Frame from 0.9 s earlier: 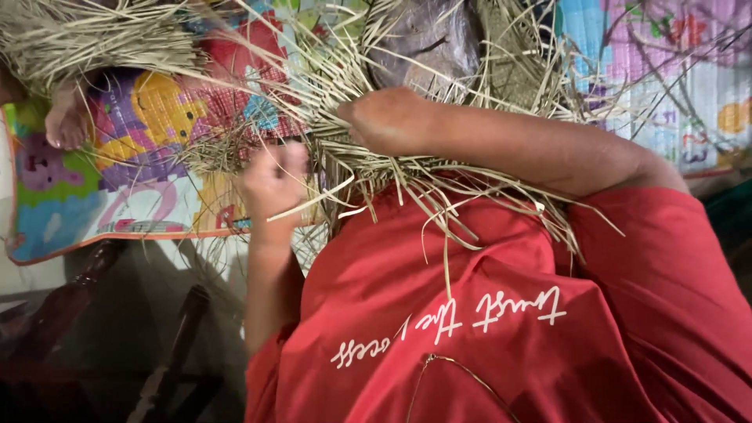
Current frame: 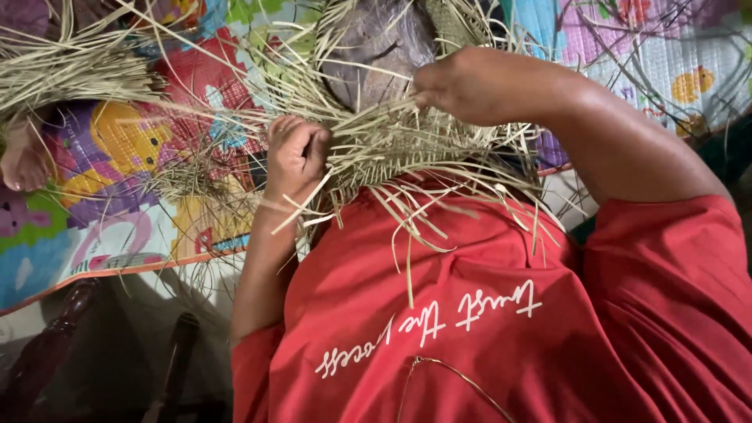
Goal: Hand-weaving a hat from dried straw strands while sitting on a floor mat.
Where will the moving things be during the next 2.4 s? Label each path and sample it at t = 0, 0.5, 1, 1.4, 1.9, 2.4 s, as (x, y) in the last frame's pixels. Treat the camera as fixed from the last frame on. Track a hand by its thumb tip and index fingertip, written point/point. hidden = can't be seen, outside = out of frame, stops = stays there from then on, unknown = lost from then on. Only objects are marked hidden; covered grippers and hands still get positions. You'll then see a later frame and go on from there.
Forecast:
partly woven straw hat: (388, 123) (400, 119) (385, 121) (365, 130) (354, 130) (350, 126)
left hand: (331, 131)/(329, 141) (371, 140)/(376, 143) (390, 161)/(394, 149) (334, 153)/(335, 140) (234, 204)/(236, 208) (244, 196)/(205, 178)
right hand: (424, 101)/(432, 107) (433, 116)/(428, 115) (430, 67)/(430, 72) (344, 144)/(316, 117) (296, 113)/(301, 114) (277, 121)/(274, 116)

